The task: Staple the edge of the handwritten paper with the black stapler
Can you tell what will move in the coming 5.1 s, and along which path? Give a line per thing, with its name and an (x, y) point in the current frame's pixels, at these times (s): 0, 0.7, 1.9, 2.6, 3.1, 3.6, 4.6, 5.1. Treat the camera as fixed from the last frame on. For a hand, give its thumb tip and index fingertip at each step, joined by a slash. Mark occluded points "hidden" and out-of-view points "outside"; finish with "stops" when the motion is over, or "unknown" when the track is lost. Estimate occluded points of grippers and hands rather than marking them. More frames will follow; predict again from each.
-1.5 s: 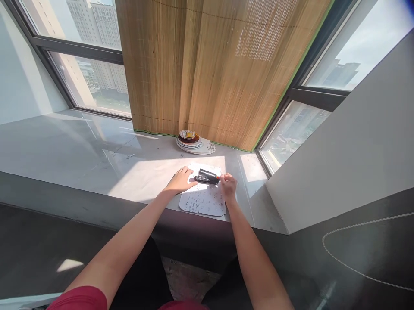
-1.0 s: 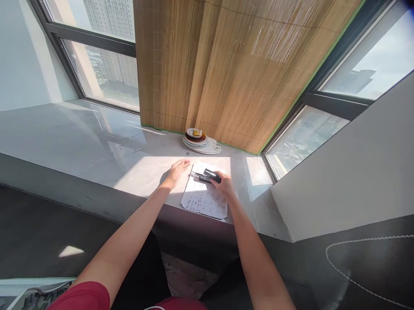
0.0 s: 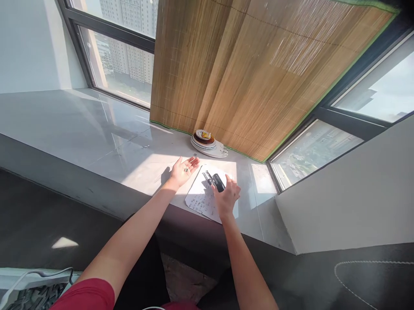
black stapler: (217, 183) (214, 185) (214, 185) (214, 185) (217, 183) (219, 182) (225, 183) (229, 183)
small strip of staples: (186, 170) hidden hidden hidden hidden hidden (206, 173) (207, 174)
left hand: (184, 155)/(193, 158) (182, 158)/(181, 165) (193, 159)/(197, 156) (195, 163)/(196, 166) (202, 165)/(201, 169) (210, 176)/(210, 177) stops
right hand: (215, 183)/(219, 177) (218, 171)/(216, 170) (244, 185)/(243, 187) (229, 189)/(228, 182) (223, 193)/(220, 179) (223, 191)/(220, 180) stops

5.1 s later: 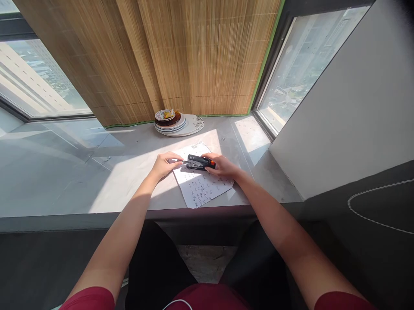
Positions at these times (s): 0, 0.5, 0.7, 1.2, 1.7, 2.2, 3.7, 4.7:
black stapler: (201, 163) (201, 162) (202, 162) (199, 166) (197, 166) (199, 165) (199, 165) (218, 140)
left hand: (184, 163)/(183, 161) (183, 163)/(182, 162) (180, 163)/(180, 161) (186, 165)/(187, 162) (183, 156)/(179, 155) (173, 147)/(170, 158) (180, 152)/(178, 161) (204, 160)/(208, 158)
right hand: (207, 169)/(199, 160) (207, 168)/(199, 161) (208, 167)/(201, 159) (201, 171)/(196, 165) (206, 168)/(202, 160) (221, 145)/(221, 143) (207, 144)/(206, 144) (229, 141)/(223, 137)

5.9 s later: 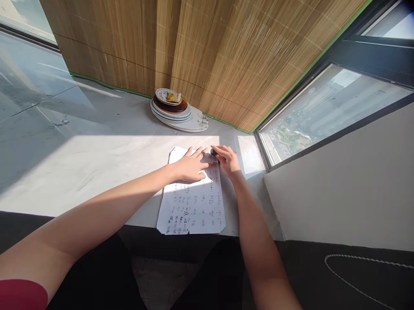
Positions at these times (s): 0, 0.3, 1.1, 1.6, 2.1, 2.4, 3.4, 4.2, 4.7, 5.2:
black stapler: (216, 154) (215, 154) (214, 155) (213, 156) (212, 156) (213, 155) (217, 155) (240, 152) stops
left hand: (203, 176)/(215, 166) (204, 175)/(216, 166) (204, 175)/(216, 166) (204, 176)/(215, 166) (204, 175)/(215, 166) (204, 176)/(215, 166) (203, 175)/(213, 166) (201, 170)/(211, 151) (201, 169)/(206, 163) (200, 153)/(204, 154)
right hand: (219, 154)/(209, 148) (218, 154)/(208, 147) (218, 156)/(208, 148) (218, 156)/(208, 149) (217, 156)/(207, 149) (217, 156)/(207, 149) (221, 155)/(211, 148) (227, 151)/(229, 146) stops

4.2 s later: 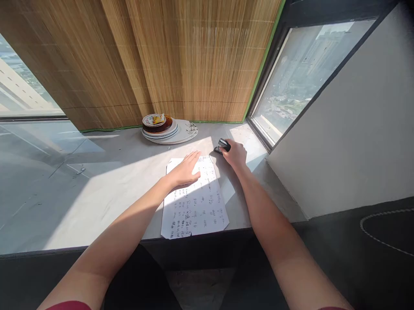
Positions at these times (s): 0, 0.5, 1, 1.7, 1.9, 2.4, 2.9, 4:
black stapler: (223, 146) (222, 146) (222, 146) (184, 172) (185, 171) (191, 172) (191, 174) (194, 157)
left hand: (200, 174)/(205, 153) (199, 172)/(204, 166) (193, 159)/(198, 159) (178, 148)/(181, 150) (177, 148)/(180, 149) (185, 153)/(187, 155) (184, 155)/(188, 154) (176, 143)/(181, 143)
right hand: (222, 148)/(222, 142) (221, 148)/(222, 144) (221, 149)/(223, 143) (185, 177)/(190, 175) (185, 177)/(189, 175) (196, 177)/(197, 174) (203, 181)/(200, 179) (195, 164)/(191, 160)

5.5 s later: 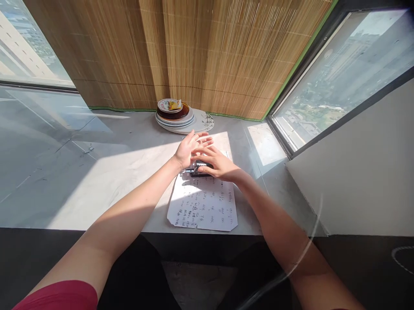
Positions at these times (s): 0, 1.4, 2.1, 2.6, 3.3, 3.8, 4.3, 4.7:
black stapler: (199, 170) (208, 169) (218, 151) (219, 150) (220, 150) (230, 146) (220, 157) (208, 162)
left hand: (199, 127)/(207, 135) (183, 145)/(188, 144) (196, 135)/(199, 138) (203, 143)/(202, 138) (205, 150)/(206, 150) (208, 148)/(206, 143) (208, 161)/(211, 145) (184, 122)/(188, 130)
right hand: (196, 170)/(189, 163) (211, 178)/(204, 166) (218, 156)/(218, 153) (218, 156)/(220, 152) (219, 155)/(219, 152) (228, 150)/(227, 143) (215, 159)/(214, 152) (207, 168)/(209, 160)

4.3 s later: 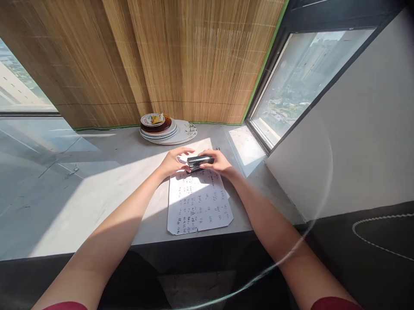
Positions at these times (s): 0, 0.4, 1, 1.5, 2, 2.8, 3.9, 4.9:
black stapler: (200, 163) (190, 169) (214, 168) (214, 168) (214, 168) (214, 168) (224, 176) (213, 167)
handwritten paper: (199, 195) (199, 195) (199, 195) (199, 195) (199, 195) (199, 195) (192, 211) (194, 217)
left hand: (193, 168)/(194, 153) (164, 135)/(171, 142) (157, 138)/(153, 153) (154, 145)/(152, 157) (101, 181)/(102, 188) (165, 186)/(170, 174) (204, 192)/(213, 181) (211, 198)/(213, 181)
right hand: (198, 166)/(198, 158) (192, 174)/(194, 167) (226, 150)/(224, 153) (221, 153)/(215, 151) (165, 156)/(162, 157) (197, 150)/(193, 148) (230, 174)/(223, 165) (223, 167)/(211, 159)

